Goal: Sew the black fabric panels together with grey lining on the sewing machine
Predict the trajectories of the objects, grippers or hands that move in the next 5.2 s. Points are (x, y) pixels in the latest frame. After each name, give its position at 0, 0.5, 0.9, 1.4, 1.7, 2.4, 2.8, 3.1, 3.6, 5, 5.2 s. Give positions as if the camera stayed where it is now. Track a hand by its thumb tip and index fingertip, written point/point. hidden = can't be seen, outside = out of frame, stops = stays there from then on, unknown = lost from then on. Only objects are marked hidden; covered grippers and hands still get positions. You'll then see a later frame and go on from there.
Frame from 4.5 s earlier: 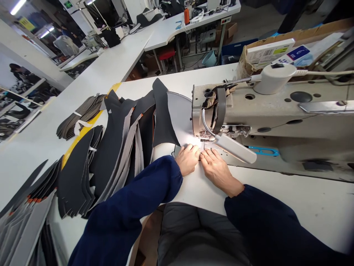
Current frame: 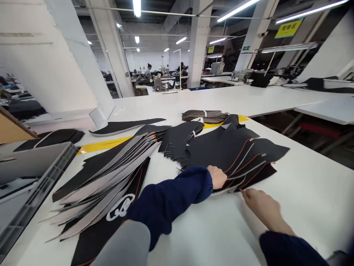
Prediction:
stack of black orange-piped panels: (230, 154) (214, 157) stops
black panel with orange piping: hidden (217, 151) (218, 157) outside outside (302, 244) (285, 245) (290, 250) (298, 259) (296, 265) (300, 258)
grey lining piece: hidden (187, 129) (187, 132) (241, 236) (261, 262) outside outside outside outside outside outside
left hand: (226, 182)/(222, 180) (183, 140)/(179, 138) (186, 137)/(185, 133) (246, 231)/(259, 225) (265, 260)/(275, 236) outside outside outside outside outside outside
right hand: (241, 185)/(244, 194) (240, 169)/(227, 165) (258, 178)/(248, 169) outside outside outside outside outside outside outside outside

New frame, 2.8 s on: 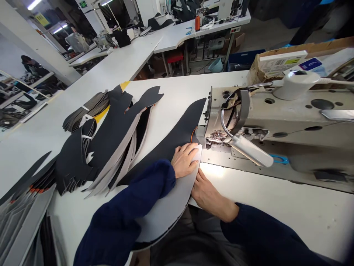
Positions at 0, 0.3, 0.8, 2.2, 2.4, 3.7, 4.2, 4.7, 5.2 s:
black panel with orange piping: (166, 146) (169, 146) (173, 146) (172, 150) (173, 145) (177, 129) (178, 123) (177, 120) (174, 120)
grey lining piece: (171, 194) (174, 192) (180, 188) (185, 166) (186, 157) (192, 143) (191, 136) (193, 135) (192, 129)
left hand: (196, 161)/(199, 151) (199, 159)/(203, 150) (205, 158)/(206, 149) (200, 178)/(205, 163) (201, 172)/(205, 159) (203, 163)/(205, 159) (206, 160)/(207, 157) (198, 167)/(201, 165) (206, 160)/(203, 158)
right hand: (191, 187)/(184, 180) (191, 187)/(187, 180) (196, 185)/(191, 176) (194, 219)/(191, 201) (195, 211)/(191, 192) (197, 195)/(192, 182) (204, 177)/(198, 171) (196, 181)/(193, 174) (204, 169)/(199, 163)

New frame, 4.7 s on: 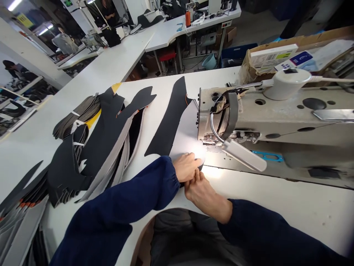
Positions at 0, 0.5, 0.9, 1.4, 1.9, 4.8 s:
black panel with orange piping: (170, 122) (167, 121) (165, 120) (162, 122) (161, 123) (160, 127)
grey lining piece: (187, 137) (186, 130) (186, 126) (183, 124) (183, 124) (180, 124)
left hand: (193, 169)/(196, 167) (201, 162)/(198, 159) (199, 161)/(199, 159) (200, 157)/(202, 154) unknown
right hand: (192, 184)/(188, 177) (200, 171)/(195, 165) (197, 174)/(192, 169) (201, 167)/(196, 163) (199, 167)/(195, 160) (176, 169)/(176, 170)

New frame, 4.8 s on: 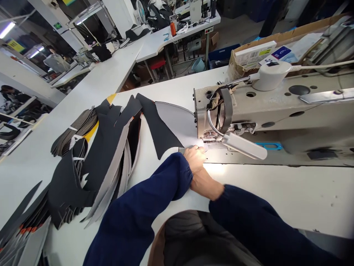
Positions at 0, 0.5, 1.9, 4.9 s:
left hand: (201, 161)/(202, 161) (194, 156)/(201, 149) (204, 148)/(204, 150) (55, 186)/(39, 185)
right hand: (181, 171)/(181, 171) (214, 161)/(214, 165) (210, 157)/(207, 157) unknown

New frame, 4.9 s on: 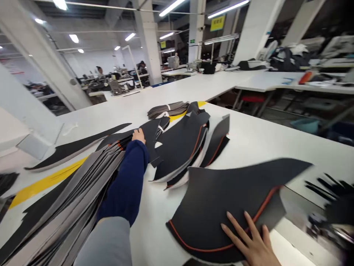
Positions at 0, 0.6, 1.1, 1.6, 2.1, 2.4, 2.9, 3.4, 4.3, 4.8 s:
black panel with orange piping: hidden (232, 204) outside outside (250, 200) (251, 198) (252, 199) (254, 199) (249, 206) (258, 195)
grey lining piece: (149, 132) (231, 254) (241, 212) (238, 235) (248, 257) (251, 260) (257, 261) outside (264, 237) (272, 227)
left hand: (145, 138)/(141, 131) outside (291, 247)/(291, 225) (273, 222)/(261, 206) (283, 238)/(289, 228) (296, 242)/(302, 237) (309, 249)/(305, 235) (317, 255)/(311, 239) outside/(304, 265) outside/(305, 262)

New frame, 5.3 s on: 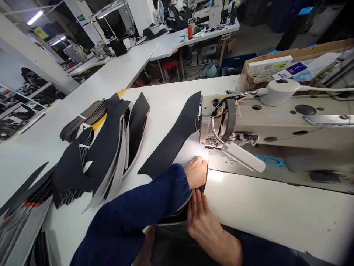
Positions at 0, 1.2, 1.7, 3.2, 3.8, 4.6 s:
black panel with orange piping: (171, 140) (173, 130) (171, 127) (162, 133) stops
grey lining piece: (187, 154) (188, 145) (189, 138) (184, 130) stops
left hand: (202, 173)/(205, 169) (196, 172)/(201, 167) (195, 172)/(200, 165) (204, 162)/(204, 160) (197, 163)/(198, 163) (199, 168)/(202, 164)
right hand: (192, 213)/(189, 197) (190, 196)/(187, 192) (191, 189)/(187, 187) (201, 175)/(196, 168) (205, 169)/(201, 161) (208, 168)/(203, 164)

